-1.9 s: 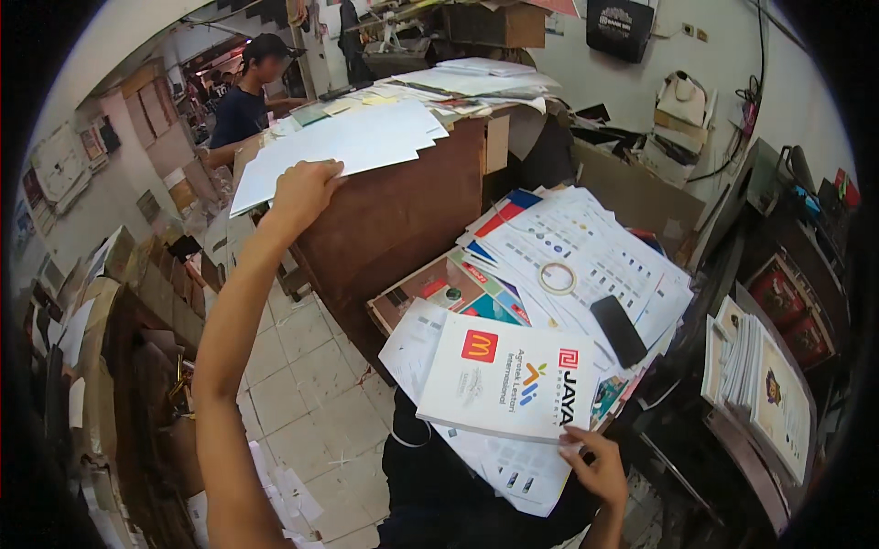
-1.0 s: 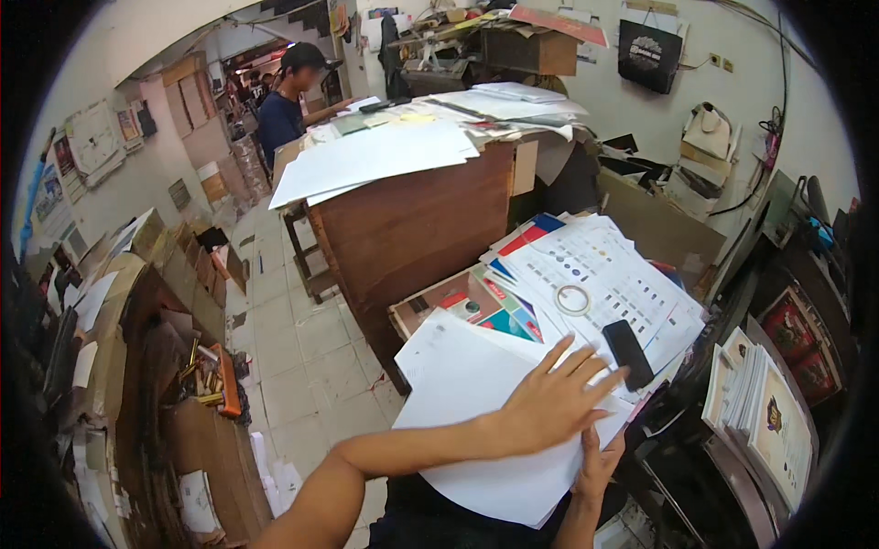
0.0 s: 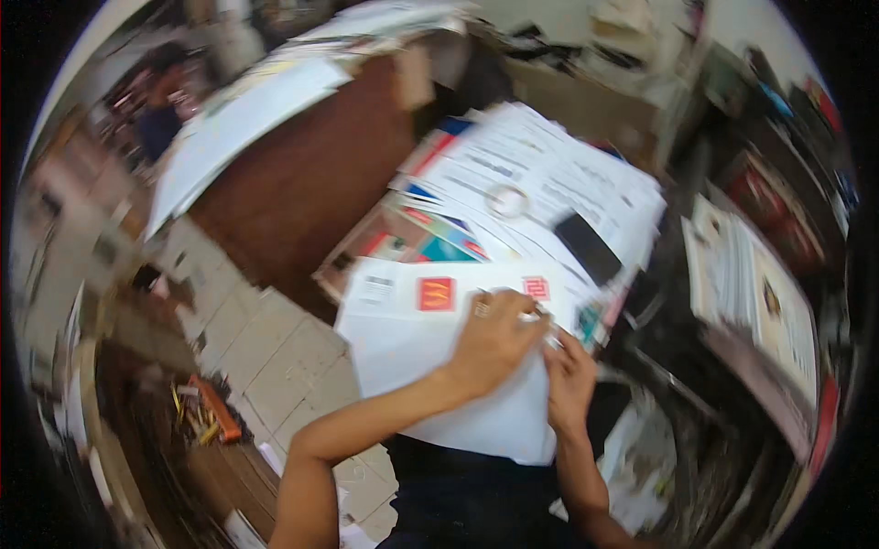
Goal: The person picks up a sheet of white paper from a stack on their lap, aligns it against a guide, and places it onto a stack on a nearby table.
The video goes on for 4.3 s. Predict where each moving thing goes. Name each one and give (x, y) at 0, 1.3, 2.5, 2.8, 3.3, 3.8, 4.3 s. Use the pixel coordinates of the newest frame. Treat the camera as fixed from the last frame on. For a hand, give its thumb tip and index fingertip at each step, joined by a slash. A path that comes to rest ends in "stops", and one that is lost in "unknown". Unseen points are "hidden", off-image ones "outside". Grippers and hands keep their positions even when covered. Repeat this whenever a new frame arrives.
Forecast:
white glossy paper sheet: (446, 384) (488, 376) (490, 351) (519, 308) (474, 271) (541, 276) (492, 316)
left hand: (539, 333)/(549, 316) (522, 316)/(531, 299) (266, 298)/(263, 294) (297, 340)/(274, 301) (365, 318)/(376, 301) (397, 399)/(391, 375) (416, 406)/(406, 400)
right hand: (545, 346)/(552, 325) (545, 352)/(555, 322) (613, 313)/(614, 297) (739, 291)/(738, 259) (652, 306)/(624, 285) (640, 304)/(639, 288) (592, 309)/(592, 293)

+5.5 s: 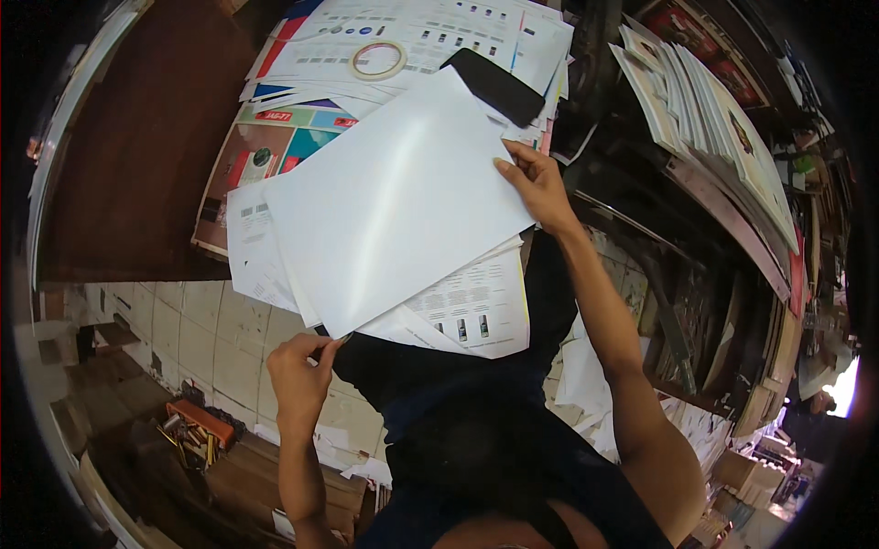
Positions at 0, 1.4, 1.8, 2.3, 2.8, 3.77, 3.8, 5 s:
white glossy paper sheet: hidden hidden hidden hidden hidden (49, 150) (47, 152) (389, 361)
booklet with logos and crest cover: hidden hidden (386, 280) (800, 145) (761, 167) (758, 145) stops
left hand: (336, 338)/(326, 339) (330, 323)/(350, 349) (315, 368)/(372, 354) (351, 358)/(380, 335) (330, 363)/(353, 345) (57, 194)/(39, 185) (57, 190)/(42, 183) (403, 242)/(410, 203)
right hand: (498, 159)/(495, 141) (492, 283)/(528, 206) (494, 219)/(477, 182) (825, 191)/(818, 170) (784, 188)/(766, 212) (516, 249)/(513, 230) (516, 247)/(514, 228) (426, 268)/(423, 225)

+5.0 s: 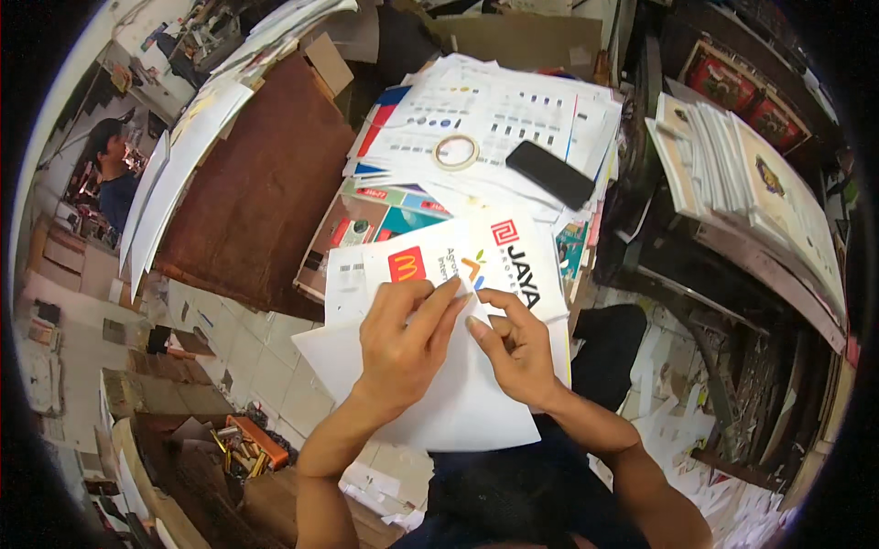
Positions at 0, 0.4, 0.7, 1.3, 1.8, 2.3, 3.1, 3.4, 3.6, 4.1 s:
white glossy paper sheet: (433, 384) (439, 375) (441, 376) (432, 344) (477, 260) (414, 248) (495, 244) (466, 265) (462, 269) (461, 273)
left hand: (453, 300)/(456, 272) (435, 312)/(448, 281) (436, 314)/(444, 283) (298, 299)/(304, 291) (218, 393)/(194, 384) (315, 309)/(311, 290) (402, 382)/(387, 365) (407, 380)/(394, 372) stops
right hand: (472, 322)/(474, 290) (455, 326)/(452, 293) (456, 328)/(454, 291) (482, 300)/(480, 272) (655, 171)/(644, 140) (688, 219)/(654, 203) (600, 226)/(592, 216) (583, 233)/(575, 224) (575, 234)/(569, 226) (571, 240)/(567, 230)

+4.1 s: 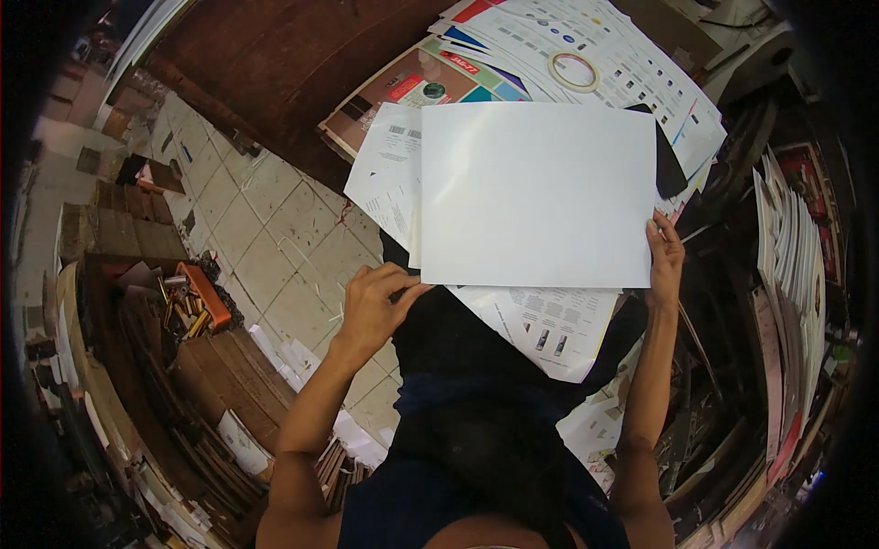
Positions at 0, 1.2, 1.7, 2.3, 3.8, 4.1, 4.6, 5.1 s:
white glossy paper sheet: (537, 195) (544, 205) (542, 207) (541, 207) (541, 208) (542, 208) (541, 206) (532, 215)
left hand: (423, 284)/(416, 278) (417, 281)/(406, 280) (415, 282)/(406, 282) (413, 282)/(404, 281) (418, 261)/(418, 290) stops
right hand: (648, 222)/(644, 210) (637, 221)/(633, 216) (632, 223)/(631, 218) (629, 223)/(628, 218) (632, 224)/(631, 219) (632, 225)/(633, 219) (634, 226)/(634, 218) (446, 326)/(476, 261)

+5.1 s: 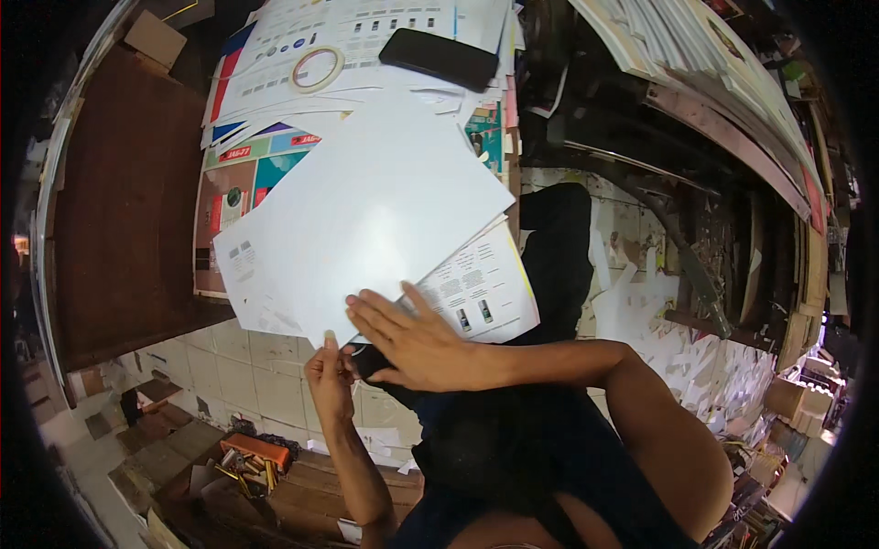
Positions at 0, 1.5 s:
white glossy paper sheet: (378, 220) (363, 249)
left hand: (326, 333)/(350, 348) (304, 310)/(278, 299)
right hand: (378, 370)/(353, 307) (443, 290)/(451, 226)

